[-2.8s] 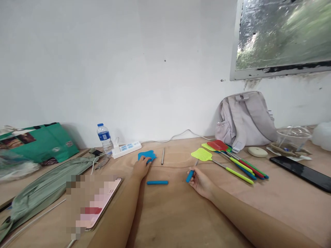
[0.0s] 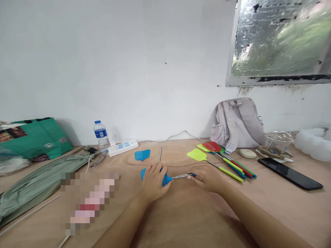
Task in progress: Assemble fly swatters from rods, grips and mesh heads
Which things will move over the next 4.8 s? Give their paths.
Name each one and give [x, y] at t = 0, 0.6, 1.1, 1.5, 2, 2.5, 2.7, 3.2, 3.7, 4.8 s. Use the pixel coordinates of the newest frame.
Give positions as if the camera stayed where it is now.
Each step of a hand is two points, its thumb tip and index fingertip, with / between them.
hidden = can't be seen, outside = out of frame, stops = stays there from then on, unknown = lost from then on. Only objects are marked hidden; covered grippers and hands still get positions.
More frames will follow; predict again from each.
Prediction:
blue mesh swatter head: [155, 177] [155, 178] [154, 178] [153, 178] [151, 175] [145, 171] [144, 170] [143, 169] [141, 168] [136, 166]
telescopic metal rod with blue grip: [188, 176] [187, 177] [187, 178] [187, 180] [183, 180] [181, 175] [182, 173] [182, 170] [182, 169] [184, 167]
left hand: [169, 181]/[167, 174] [171, 182]/[168, 175] [172, 182]/[168, 175] [173, 183]/[167, 176] [171, 182]/[166, 175] [168, 175]/[171, 174] [168, 173]/[170, 172] [167, 173]/[169, 172] [165, 172]/[167, 172] [159, 171]/[161, 173]

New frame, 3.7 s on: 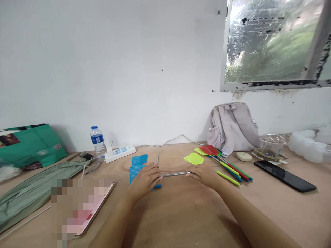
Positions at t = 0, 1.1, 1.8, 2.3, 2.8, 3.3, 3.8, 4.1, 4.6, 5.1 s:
blue mesh swatter head: [137, 174] [132, 173] [122, 171] [111, 172] [137, 175] [148, 175] [150, 178] [151, 178] [154, 173] [133, 174]
telescopic metal rod with blue grip: [179, 174] [181, 172] [183, 166] [186, 164] [227, 178] [228, 175] [228, 177] [229, 177] [229, 178] [217, 185]
left hand: [162, 178]/[163, 178] [156, 177]/[158, 178] [144, 174]/[146, 174] [135, 172]/[137, 172] [161, 177]/[162, 177] [146, 166]/[135, 152] [153, 176]/[145, 163] [154, 176]/[146, 164] [161, 174]/[159, 161] [177, 191]/[181, 174]
right hand: [187, 175]/[185, 174] [192, 172]/[190, 173] [209, 164]/[207, 162] [218, 161]/[221, 162] [182, 180]/[182, 177] [186, 176]/[184, 175] [186, 179]/[187, 181] [187, 179]/[188, 181] [185, 176]/[185, 178] [183, 187]/[175, 183]

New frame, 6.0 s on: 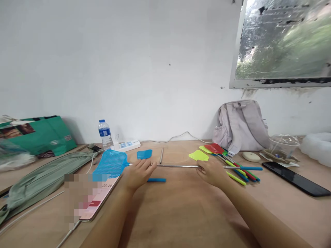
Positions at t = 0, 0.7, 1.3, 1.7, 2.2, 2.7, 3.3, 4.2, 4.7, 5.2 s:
blue mesh swatter head: [111, 165] [95, 166] [95, 162] [90, 164] [80, 164] [100, 168] [107, 171] [130, 151] [127, 168] [130, 173]
telescopic metal rod with blue grip: [189, 167] [181, 163] [180, 164] [178, 164] [172, 161] [183, 162] [190, 164] [194, 155] [195, 163] [195, 164]
left hand: [151, 166]/[155, 165] [142, 163]/[142, 163] [143, 163]/[142, 163] [150, 165]/[148, 163] [134, 159]/[136, 162] [132, 159]/[130, 168] [135, 166]/[135, 172] [136, 156]/[131, 146] [127, 155]/[122, 151] [136, 167]/[135, 156]
right hand: [200, 168]/[201, 170] [212, 162]/[212, 164] [209, 164]/[209, 167] [207, 165]/[208, 168] [219, 159]/[222, 162] [230, 159]/[233, 161] [232, 162]/[234, 162] [230, 157]/[234, 160] [234, 158]/[239, 163] unknown

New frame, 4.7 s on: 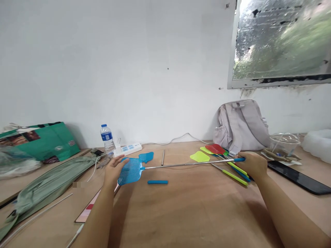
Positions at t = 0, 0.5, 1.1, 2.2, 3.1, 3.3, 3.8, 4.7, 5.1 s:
blue mesh swatter head: [130, 171] [133, 176] [140, 177] [163, 172] [199, 153] stops
telescopic metal rod with blue grip: [197, 164] [196, 165] [196, 167] [195, 171] [218, 166] [222, 165] stops
blue handle grip: [158, 182] [158, 182] [158, 182] hidden [159, 181] [160, 180] [153, 165] [160, 172] [169, 176]
short metal rod: [163, 158] [163, 158] [163, 158] [163, 158] [163, 158] [163, 158] [163, 158] [170, 152] [170, 151]
left hand: [129, 159]/[125, 155] [138, 170]/[137, 160] [144, 172]/[145, 164] [154, 164]/[158, 162] [154, 184]/[160, 179] [155, 183]/[160, 180] [156, 167]/[155, 166] [163, 175]/[162, 173] [171, 180]/[171, 179]

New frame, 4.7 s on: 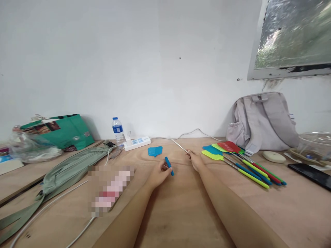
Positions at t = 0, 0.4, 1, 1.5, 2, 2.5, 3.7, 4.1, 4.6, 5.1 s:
blue mesh swatter head: [155, 151] [155, 151] [155, 151] [155, 151] [155, 151] [155, 151] [155, 151] [155, 151] [157, 159] [168, 166]
blue handle grip: [169, 166] [179, 171] [179, 170] [179, 170] [180, 171] [179, 171] [174, 160] [194, 178] [209, 176] [210, 178]
short metal rod: [180, 147] [182, 145] [181, 140] [181, 140] [182, 150] [182, 156] [175, 155] [181, 181] [194, 172] [191, 175]
left hand: [173, 169]/[171, 167] [181, 175]/[180, 174] [181, 175]/[180, 174] [182, 174]/[180, 174] [182, 175]/[180, 173] [182, 176]/[179, 178] [158, 162]/[155, 154] [158, 162]/[156, 155] [166, 169]/[165, 163] [168, 168]/[161, 161]
right hand: [187, 150]/[185, 151] [179, 154]/[178, 152] [179, 157]/[178, 154] [178, 157]/[178, 156] [177, 133]/[179, 138] [173, 140]/[183, 144] [170, 163]/[172, 163] [195, 181]/[192, 177] [211, 179]/[211, 176] [209, 180]/[206, 179]

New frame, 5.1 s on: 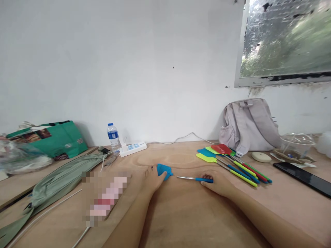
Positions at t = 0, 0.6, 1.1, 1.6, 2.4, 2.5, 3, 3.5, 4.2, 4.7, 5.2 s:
blue mesh swatter head: [164, 170] [164, 171] [164, 171] [165, 171] [166, 171] [166, 170] [167, 168] [166, 170] [169, 171] [173, 172] [170, 164]
blue handle grip: [204, 180] [200, 179] [200, 179] [200, 179] [203, 177] [204, 177] [204, 177] [208, 174] [213, 177] [214, 179] [205, 178]
short metal rod: [186, 178] [182, 176] [182, 176] [181, 177] [184, 173] [185, 173] [186, 173] [189, 170] [193, 175] [195, 177] [188, 172]
left hand: [164, 172]/[158, 166] [164, 174]/[158, 166] [164, 175]/[159, 166] [167, 175]/[159, 166] [163, 180]/[162, 166] [163, 179]/[163, 168] [160, 174]/[166, 169] [165, 171]/[163, 169] [173, 176]/[174, 175] [176, 179]/[175, 181] [170, 168]/[171, 160]
right hand: [204, 182]/[201, 181] [199, 180]/[194, 178] [199, 180]/[195, 178] [198, 180]/[193, 178] [201, 177]/[198, 176] [202, 179]/[198, 177] [204, 180]/[199, 176] [206, 177]/[202, 174] [208, 179]/[208, 180] [208, 178]/[212, 186] [200, 178]/[195, 177]

